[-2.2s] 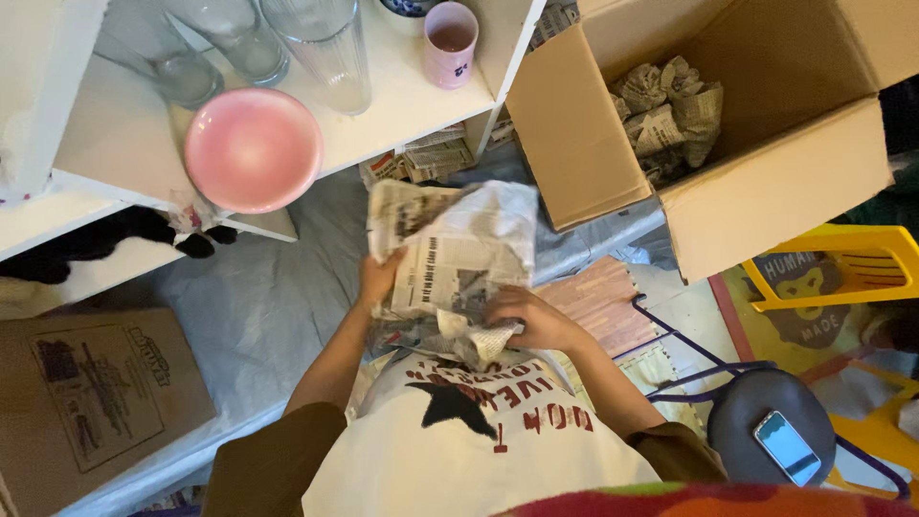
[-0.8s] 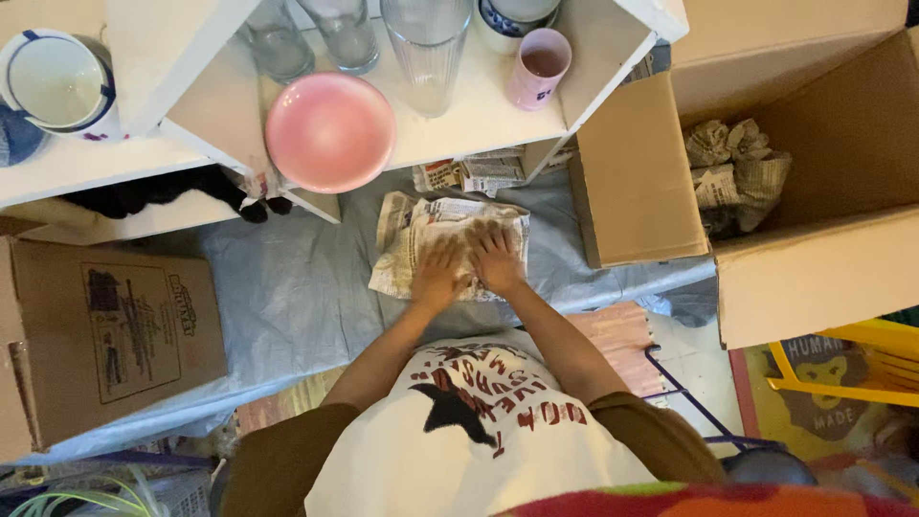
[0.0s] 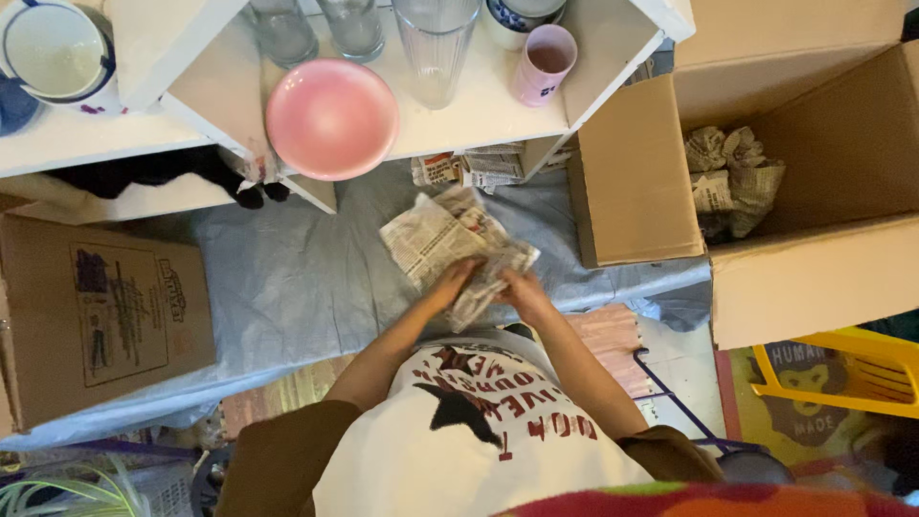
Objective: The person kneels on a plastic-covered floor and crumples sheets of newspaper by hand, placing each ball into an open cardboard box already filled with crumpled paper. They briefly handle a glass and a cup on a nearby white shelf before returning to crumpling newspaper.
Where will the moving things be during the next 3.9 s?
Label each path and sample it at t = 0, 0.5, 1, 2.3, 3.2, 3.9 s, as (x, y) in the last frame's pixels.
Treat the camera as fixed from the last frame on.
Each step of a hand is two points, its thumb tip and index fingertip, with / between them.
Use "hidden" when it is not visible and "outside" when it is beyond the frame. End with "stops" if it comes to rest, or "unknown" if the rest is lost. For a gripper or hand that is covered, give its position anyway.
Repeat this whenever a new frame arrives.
large newspaper sheet: (457, 251) (438, 235) (428, 238) (461, 195) (466, 207) (473, 176)
left hand: (477, 259)/(490, 255) (419, 259)/(418, 243) (405, 255)/(366, 261) (454, 146)/(441, 134) (459, 205)/(447, 189) (453, 203)/(440, 170)
right hand: (501, 267)/(497, 262) (454, 215)/(450, 203) (426, 258)/(425, 219) (479, 137)/(495, 127) (450, 139)/(471, 114) (462, 223)/(480, 181)

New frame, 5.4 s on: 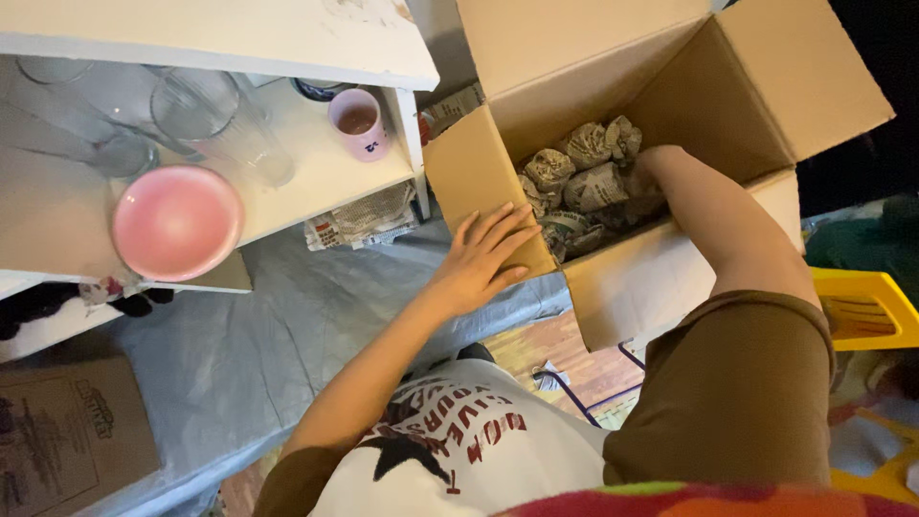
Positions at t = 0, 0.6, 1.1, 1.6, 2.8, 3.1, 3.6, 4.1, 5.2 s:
newspaper wrapping with red print: (642, 198) (647, 190) (605, 116) (450, 255) (411, 263) (390, 261) (377, 281) (382, 290) (389, 274)
short clear drinking glass: hidden hidden hidden hidden hidden hidden (382, 159) (363, 140) (363, 140)
left hand: (527, 274)/(535, 228) (528, 273)/(537, 226) (525, 251)/(527, 197) (449, 293)/(435, 222) (366, 276)/(406, 269) (369, 278)/(382, 268) (334, 297)/(350, 290) (337, 295)/(365, 285) (350, 283)/(350, 279)
right hand: (640, 188)/(643, 177) (642, 178)/(649, 172) (651, 124)/(652, 116) (483, 247)/(483, 236) (401, 287)/(405, 262) (406, 281)/(408, 252) (375, 178)/(402, 129) (374, 162)/(417, 136) (391, 343)/(384, 319)

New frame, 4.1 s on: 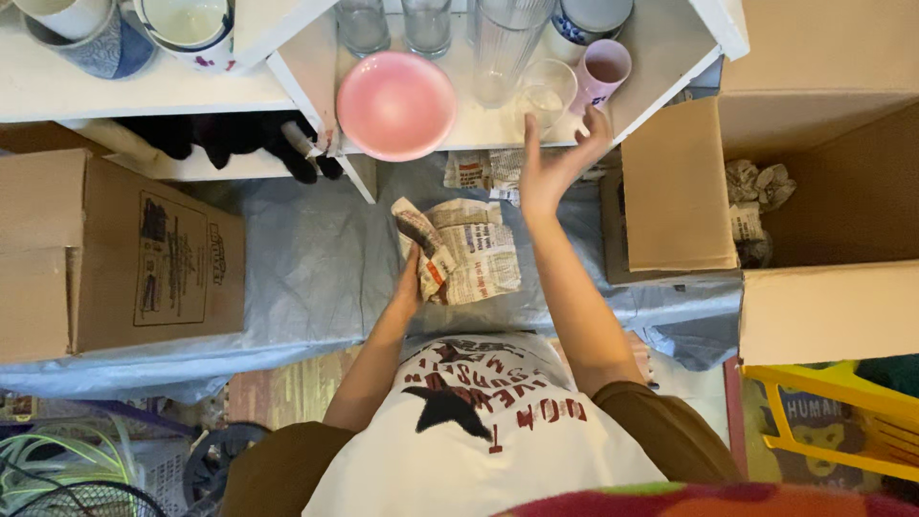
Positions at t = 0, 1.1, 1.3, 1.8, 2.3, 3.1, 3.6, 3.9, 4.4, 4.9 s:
newspaper wrapping with red print: (457, 251) (467, 239) (468, 237) (460, 242) (466, 248) (456, 247) (447, 244) (439, 233) (445, 235) (446, 254)
left hand: (415, 240)/(439, 241) (428, 234)/(427, 231) (430, 249)/(434, 247) (409, 262)/(410, 257) (436, 294)/(437, 287) (475, 254)/(478, 254) (433, 263)/(449, 259) (431, 238)/(428, 239) (421, 255)/(401, 234) (441, 281)/(435, 260)
right hand: (529, 125)/(585, 115) (446, 304)/(448, 279) (441, 289)/(460, 245) (450, 300)/(452, 278) (447, 294)/(446, 278) (470, 327)/(450, 313) (463, 278)/(462, 261) (465, 219)/(476, 193) (444, 281)/(435, 240) (461, 258)/(458, 249)

